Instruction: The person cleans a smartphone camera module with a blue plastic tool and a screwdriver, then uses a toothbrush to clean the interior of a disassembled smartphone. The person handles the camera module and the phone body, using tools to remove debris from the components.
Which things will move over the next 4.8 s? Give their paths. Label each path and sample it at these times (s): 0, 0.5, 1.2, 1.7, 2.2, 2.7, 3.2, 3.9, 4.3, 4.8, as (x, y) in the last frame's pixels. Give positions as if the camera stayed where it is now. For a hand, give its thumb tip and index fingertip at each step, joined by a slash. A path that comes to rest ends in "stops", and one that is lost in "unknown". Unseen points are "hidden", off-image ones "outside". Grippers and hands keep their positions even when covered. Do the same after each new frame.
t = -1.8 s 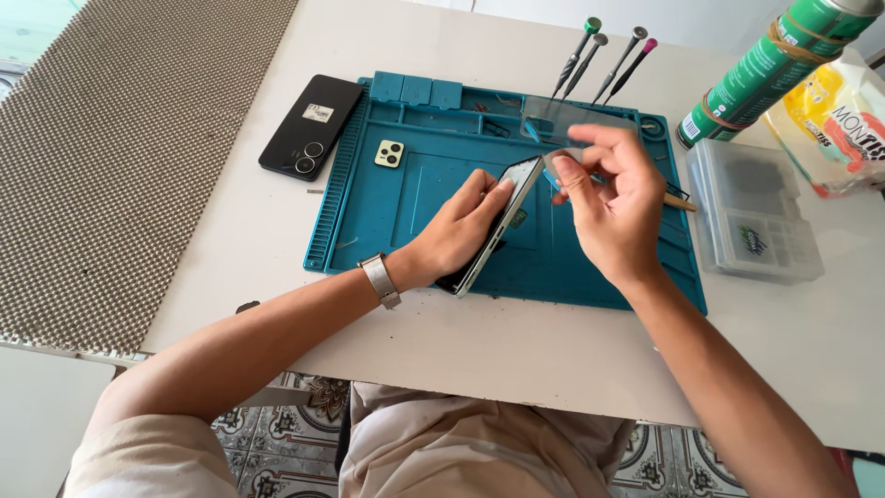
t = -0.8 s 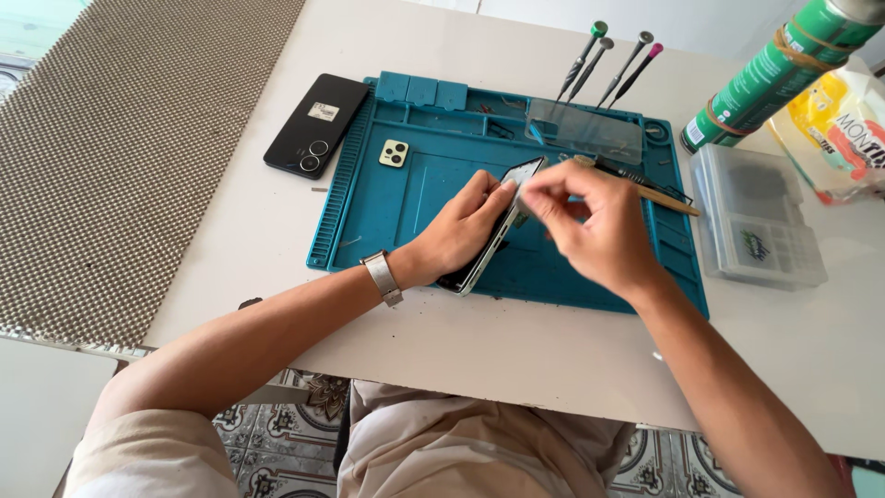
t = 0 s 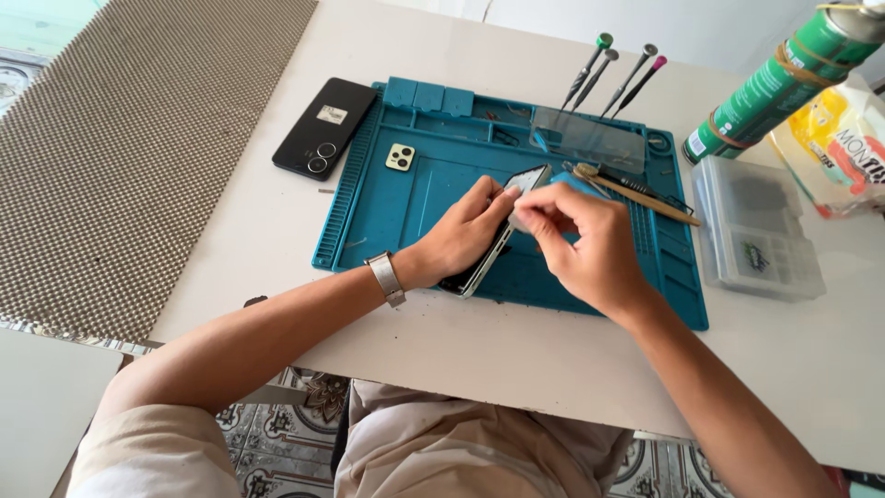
disassembled smartphone body with silver frame: (498, 232) (497, 227) (498, 233) (497, 227) (498, 228) (483, 205) (486, 218) (485, 232) (486, 229) (491, 226)
thin translucent plastic pry card: (516, 219) (528, 189) (515, 217) (535, 191) (603, 153) hidden hidden hidden hidden (551, 190)
left hand: (516, 189)/(508, 210) (509, 191)/(504, 212) (512, 190)/(509, 210) (509, 193)/(502, 214) (515, 181)/(508, 214) (490, 167)/(490, 193) (503, 170)/(495, 198) (505, 192)/(493, 209) (506, 203)/(487, 208) (512, 182)/(497, 204)
right hand: (525, 202)/(530, 201) (533, 194)/(537, 194) (522, 201)/(530, 197) (529, 193)/(539, 192) (608, 141)/(614, 137) (525, 223)/(476, 215) (579, 168)/(590, 117) (528, 217)/(541, 161) (530, 215)/(542, 154) (551, 186)/(590, 131)

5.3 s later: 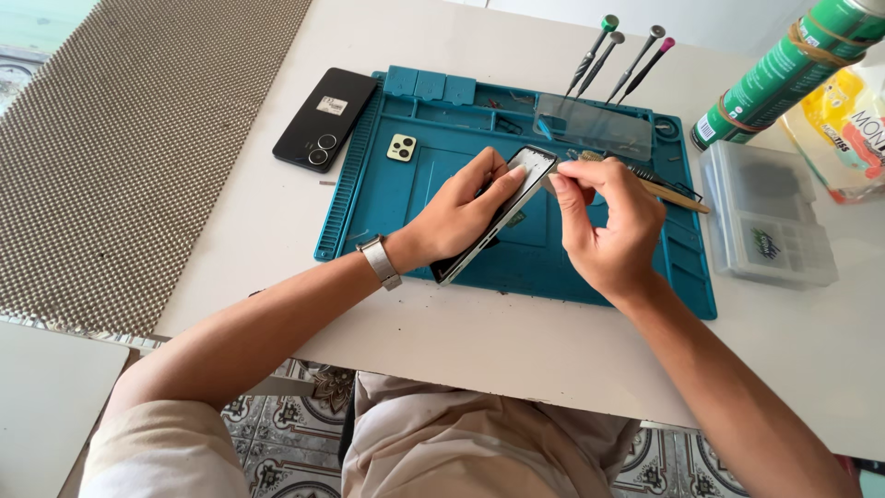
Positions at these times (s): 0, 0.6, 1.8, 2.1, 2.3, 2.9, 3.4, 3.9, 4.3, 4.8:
thin translucent plastic pry card: (549, 180) (537, 185) (528, 175) (522, 179) (520, 180) (506, 200) (543, 181) (527, 186) (519, 184) (513, 174)
left hand: (519, 175)/(498, 195) (514, 172)/(497, 190) (506, 166)/(489, 179) (504, 164)/(485, 180) (504, 164)/(486, 177) (503, 159)/(487, 178) (502, 155)/(499, 179) (512, 162)/(506, 187) (510, 163)/(500, 182) (507, 161)/(497, 176)
right hand: (556, 172)/(569, 170) (540, 181)/(549, 182) (534, 182)/(534, 170) (528, 187)/(528, 176) (527, 188)/(526, 177) (515, 205)/(512, 195) (547, 176)/(538, 175) (537, 187)/(538, 184) (529, 185)/(530, 180) (520, 183)/(521, 163)

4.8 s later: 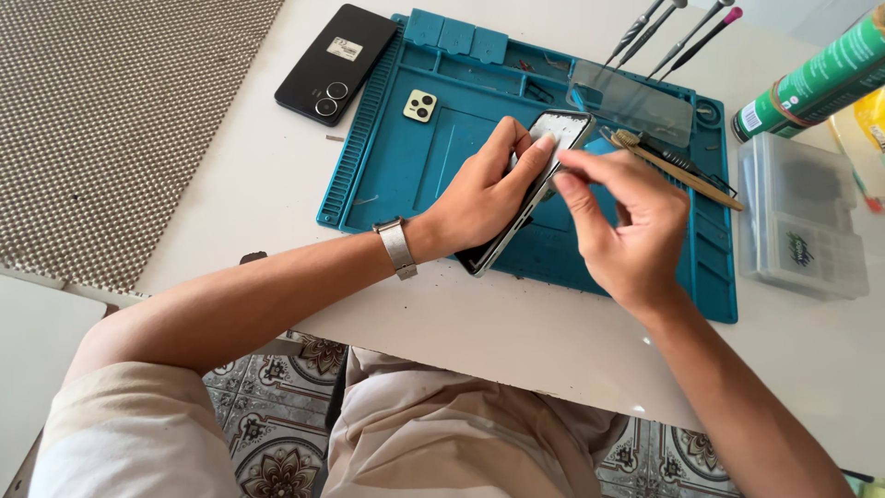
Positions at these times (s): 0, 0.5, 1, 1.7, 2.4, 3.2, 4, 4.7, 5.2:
thin translucent plastic pry card: (556, 166) (572, 150) (551, 164) (555, 163) (524, 203) (498, 234) stops
right hand: (563, 176)/(568, 154) (565, 169)/(574, 141) (553, 173)/(561, 148) (554, 173)/(561, 158) (528, 204)/(535, 187) (503, 231)/(511, 218) (501, 238)/(509, 226) (493, 251)/(501, 241) (493, 246)/(503, 237)

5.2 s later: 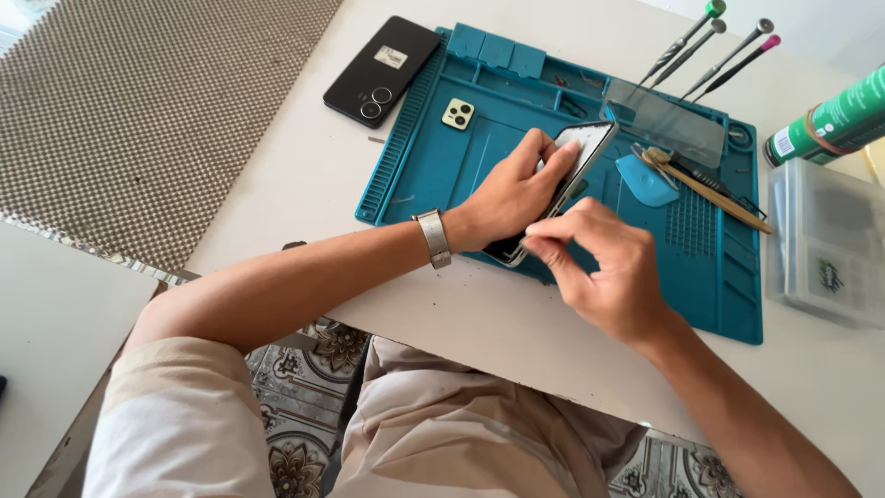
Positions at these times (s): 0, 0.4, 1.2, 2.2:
thin translucent plastic pry card: (526, 237) (516, 246) (525, 234) (542, 217)
right hand: (523, 247)/(534, 239) (521, 241)/(531, 234) (527, 235)/(540, 224) (538, 227)/(549, 214)

